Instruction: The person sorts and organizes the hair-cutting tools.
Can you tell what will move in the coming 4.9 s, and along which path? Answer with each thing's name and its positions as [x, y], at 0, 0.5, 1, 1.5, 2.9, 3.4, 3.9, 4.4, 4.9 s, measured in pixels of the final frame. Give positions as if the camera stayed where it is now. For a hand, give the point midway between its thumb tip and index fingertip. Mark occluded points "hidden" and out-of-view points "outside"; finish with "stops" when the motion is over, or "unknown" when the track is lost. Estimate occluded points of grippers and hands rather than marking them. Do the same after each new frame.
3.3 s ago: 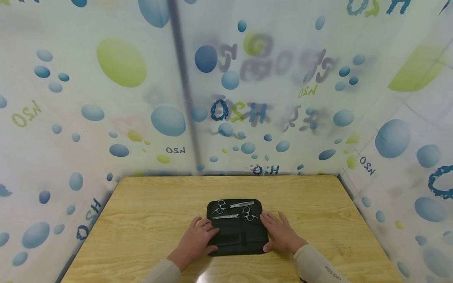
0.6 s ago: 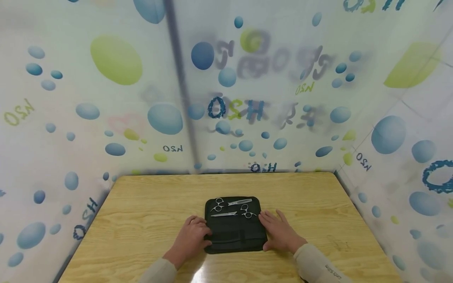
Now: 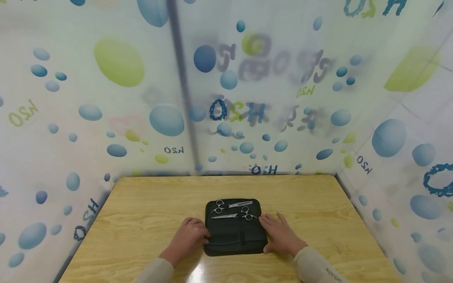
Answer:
left hand: [205, 240] [208, 240] [208, 239] [207, 238] [200, 216] [201, 214] stops

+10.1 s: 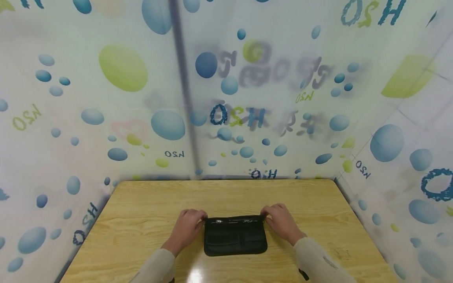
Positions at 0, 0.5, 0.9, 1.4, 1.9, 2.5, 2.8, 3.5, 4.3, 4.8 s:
left hand: [202, 221] [202, 229] [200, 235] [201, 235] [226, 237] [233, 239] stops
right hand: [259, 217] [261, 225] [262, 233] [262, 230] [262, 223] [261, 223] [262, 223] [263, 226] stops

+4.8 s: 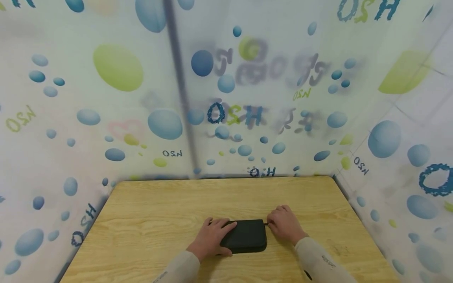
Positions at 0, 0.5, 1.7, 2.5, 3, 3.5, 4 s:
right hand: [265, 224] [263, 224] [262, 225] [265, 227] [267, 230] [267, 235] [267, 238]

